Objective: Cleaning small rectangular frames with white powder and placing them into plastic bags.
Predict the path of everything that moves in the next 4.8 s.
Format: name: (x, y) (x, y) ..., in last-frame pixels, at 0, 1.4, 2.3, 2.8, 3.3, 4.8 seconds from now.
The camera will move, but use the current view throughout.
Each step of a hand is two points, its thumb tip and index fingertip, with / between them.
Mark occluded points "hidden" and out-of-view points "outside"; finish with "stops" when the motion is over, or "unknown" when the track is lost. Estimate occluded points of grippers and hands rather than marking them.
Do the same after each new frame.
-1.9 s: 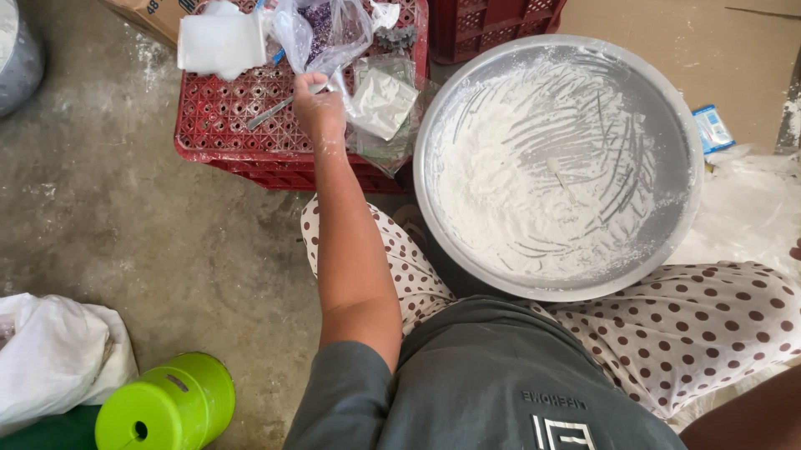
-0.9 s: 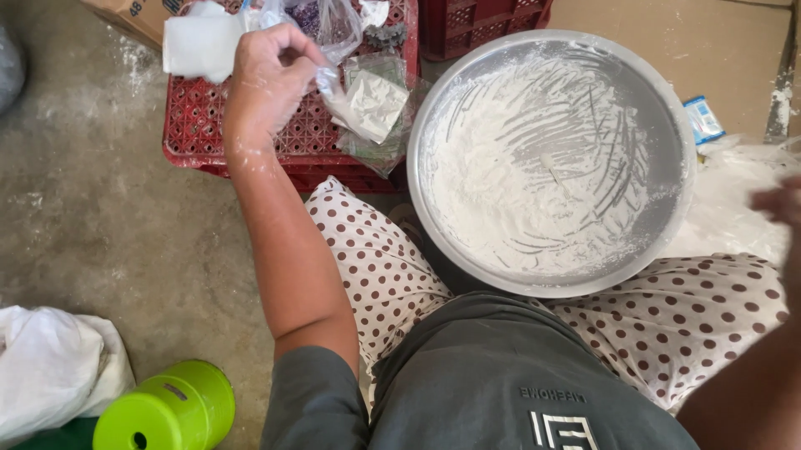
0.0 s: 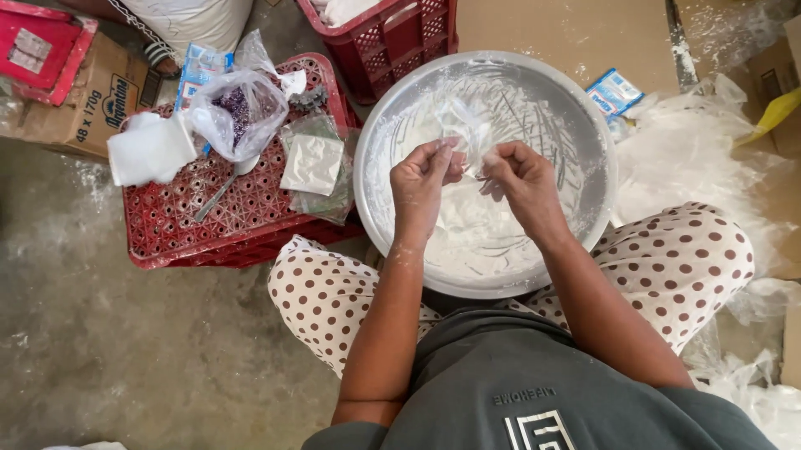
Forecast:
small clear plastic bag: (467, 140) (533, 169) (479, 166) (473, 202) (497, 190) (480, 198)
left hand: (446, 149)/(452, 141) (309, 152)/(306, 149) (468, 142)/(475, 164) (459, 154)/(464, 187) (453, 146)/(474, 158) (449, 182)/(441, 184)
right hand: (488, 159)/(486, 164) (565, 160)/(557, 166) (484, 168)/(489, 172) (459, 186)/(476, 190) (501, 145)/(510, 172) (507, 183)/(511, 188)

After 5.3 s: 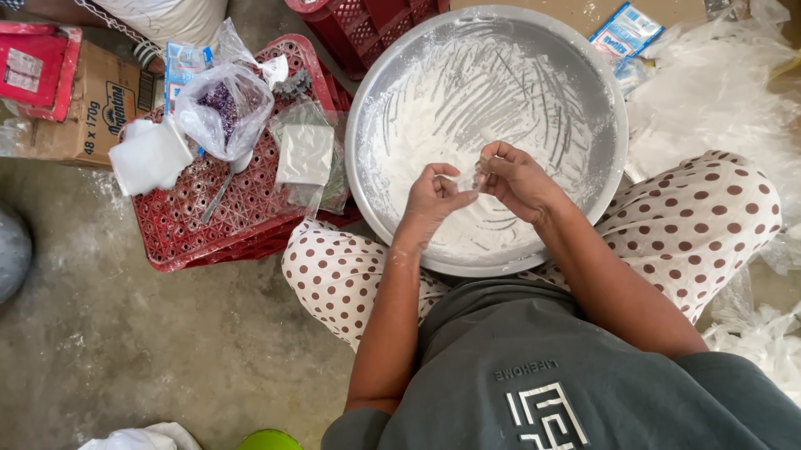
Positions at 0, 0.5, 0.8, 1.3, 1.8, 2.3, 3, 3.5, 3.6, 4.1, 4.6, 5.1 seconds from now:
small clear plastic bag: (468, 177) (455, 183) (457, 183) (473, 176) (473, 182) (461, 177) (452, 172) (409, 149) (410, 148) (414, 151) (372, 152) (381, 161)
small white scoop: hidden hidden hidden hidden hidden hidden hidden (502, 143) (502, 142) (482, 118) (503, 146) (494, 151)
left hand: (473, 191)/(454, 173) (444, 177)/(431, 169) (431, 169)/(424, 163) (463, 189)/(463, 178) (451, 186)/(476, 177) (448, 182)/(473, 159) (433, 181)/(461, 152) (396, 165)/(408, 125) (398, 164)/(409, 124) (401, 163)/(415, 126) (368, 165)/(360, 130) (375, 170)/(371, 138)
right hand: (482, 166)/(482, 158) (465, 180)/(467, 178) (474, 166)/(479, 167) (493, 165)/(491, 160) (484, 182)/(479, 174) (491, 190)/(472, 181) (468, 191)/(454, 181) (522, 148)/(520, 148) (517, 144)/(518, 143) (478, 119)/(479, 112) (513, 143)/(515, 141) (504, 148)/(511, 142)

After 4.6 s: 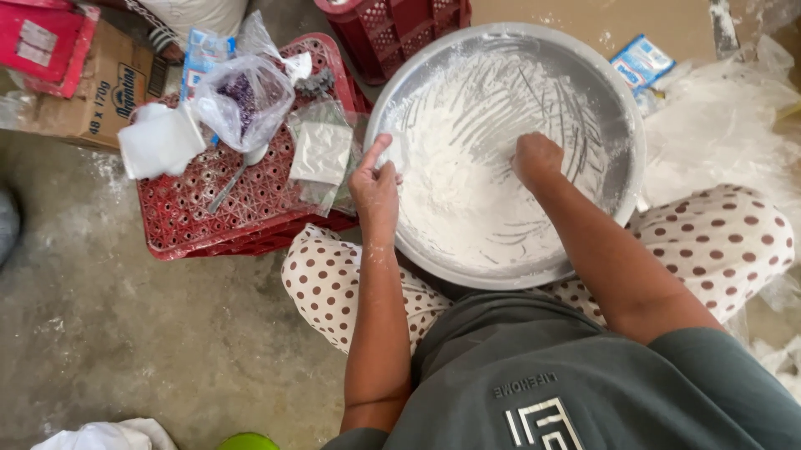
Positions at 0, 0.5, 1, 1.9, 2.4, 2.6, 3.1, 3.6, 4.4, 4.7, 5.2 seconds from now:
small clear plastic bag: (393, 155) (400, 164) (401, 167) (390, 169) (402, 169) (406, 172) (405, 182) (407, 183) (404, 168) (428, 162) (444, 158)
small white scoop: (512, 162) (504, 167) (499, 169) (467, 126) (453, 162) (450, 166) (467, 156) (454, 166) (468, 154) (476, 144) (448, 152)
left hand: (388, 167)/(383, 133) (394, 173)/(392, 141) (394, 175)/(393, 146) (385, 177)/(381, 150) (397, 176)/(397, 147) (399, 180)/(400, 151) (400, 190)/(401, 162) (402, 192)/(404, 164) (399, 189)/(399, 149) (419, 185)/(422, 146) (445, 173)/(439, 138)
right hand: (522, 161)/(525, 159) (514, 164)/(521, 159) (511, 165)/(516, 161) (469, 121)/(466, 118) (465, 160)/(457, 157) (453, 168)/(452, 161) (473, 141)/(466, 144) (461, 153)/(457, 158) (483, 138)/(477, 143) (497, 122)/(490, 127) (458, 146)/(453, 146)

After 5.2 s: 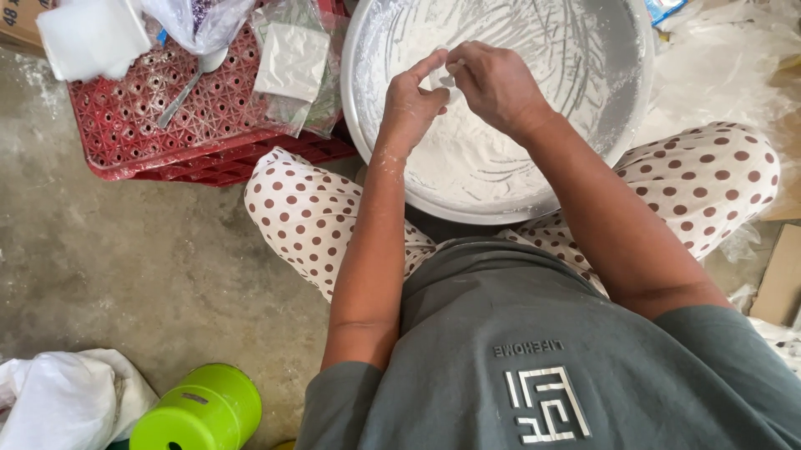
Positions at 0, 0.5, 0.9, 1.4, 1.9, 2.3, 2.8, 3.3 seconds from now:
small clear plastic bag: (444, 79) (405, 81) (391, 88) (404, 88) (449, 82) (451, 76) (443, 83) (441, 96)
small white scoop: (451, 70) (469, 72) (434, 94) (467, 70) (453, 68) (523, 65) hidden hidden
left hand: (443, 97)/(439, 54) (402, 102)/(395, 60) (389, 110)/(381, 69) (399, 108)/(394, 68) (438, 101)/(439, 60) (429, 85)/(443, 48) (432, 88)/(446, 62) (483, 125)/(443, 50)
right hand: (463, 62)/(457, 63) (488, 56)/(477, 58) (451, 81)/(443, 85) (489, 47)/(480, 52) (471, 59)/(462, 53) (526, 66)/(526, 55) (457, 72)/(460, 72) (456, 64)/(461, 60)

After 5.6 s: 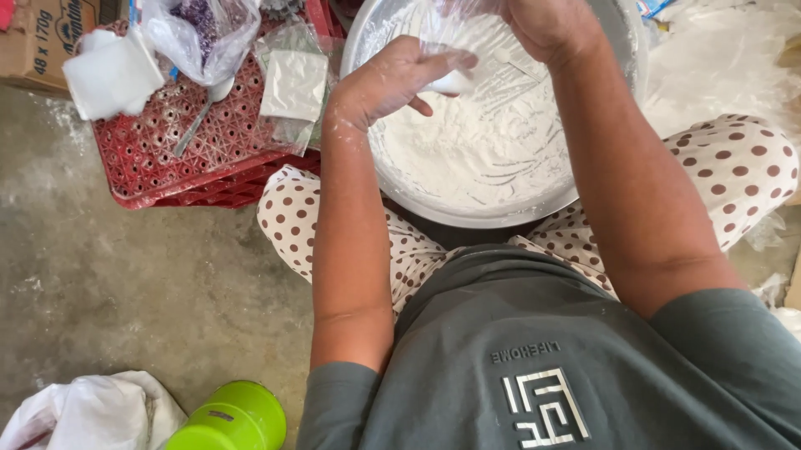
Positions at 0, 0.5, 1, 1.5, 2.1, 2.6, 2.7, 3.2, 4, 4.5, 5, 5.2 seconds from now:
small clear plastic bag: (451, 56) (633, 79) (796, 99) (741, 236) hidden hidden hidden hidden hidden hidden hidden hidden
small clear plastic bag: hidden hidden hidden hidden hidden (297, 97) (297, 97) (290, 97) (342, 83) (416, 90) (436, 116) (444, 116)
left hand: (471, 64)/(465, 75) (419, 75)/(414, 46) (436, 116)/(435, 97) (445, 130)/(447, 114) (444, 125)/(443, 108) (281, 81)/(277, 66) (269, 97)/(258, 83) (337, 86)/(295, 56) (318, 46)/(315, 29) (392, 34)/(400, 72) (424, 76)/(429, 106) (428, 82)/(434, 87)

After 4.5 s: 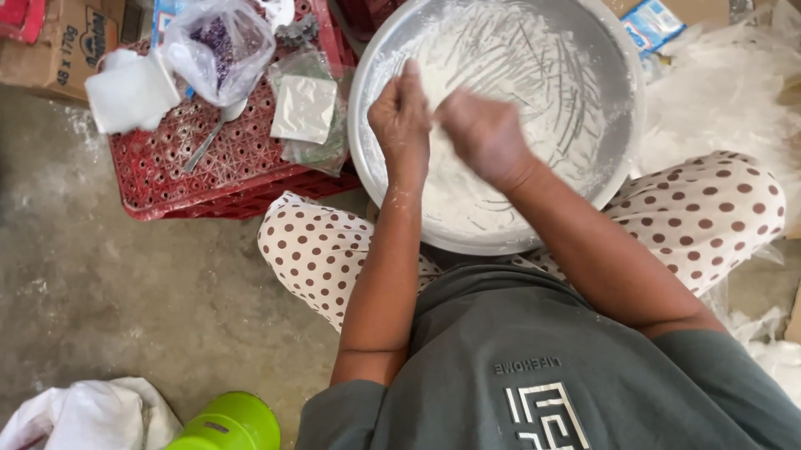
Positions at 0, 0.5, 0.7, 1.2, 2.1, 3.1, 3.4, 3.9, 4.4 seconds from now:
small clear plastic bag: (434, 125) (452, 146) (459, 146) (466, 151) (478, 120) (477, 162) (470, 158) (471, 160) (486, 153)
left hand: (414, 74)/(420, 107) (442, 107)/(445, 135) (445, 113)/(451, 116) (447, 101)/(468, 104) (459, 131)/(435, 134) (467, 149)/(453, 150) (453, 140)/(444, 136) (457, 141)/(455, 131) (467, 154)/(478, 163)
right hand: (444, 108)/(445, 114) (428, 150)/(445, 156) (428, 150)/(449, 153) (466, 103)/(488, 124) (501, 125)/(501, 128) (497, 136)/(504, 141) (483, 158)/(487, 153) (484, 165)/(487, 143) (500, 145)/(500, 139)

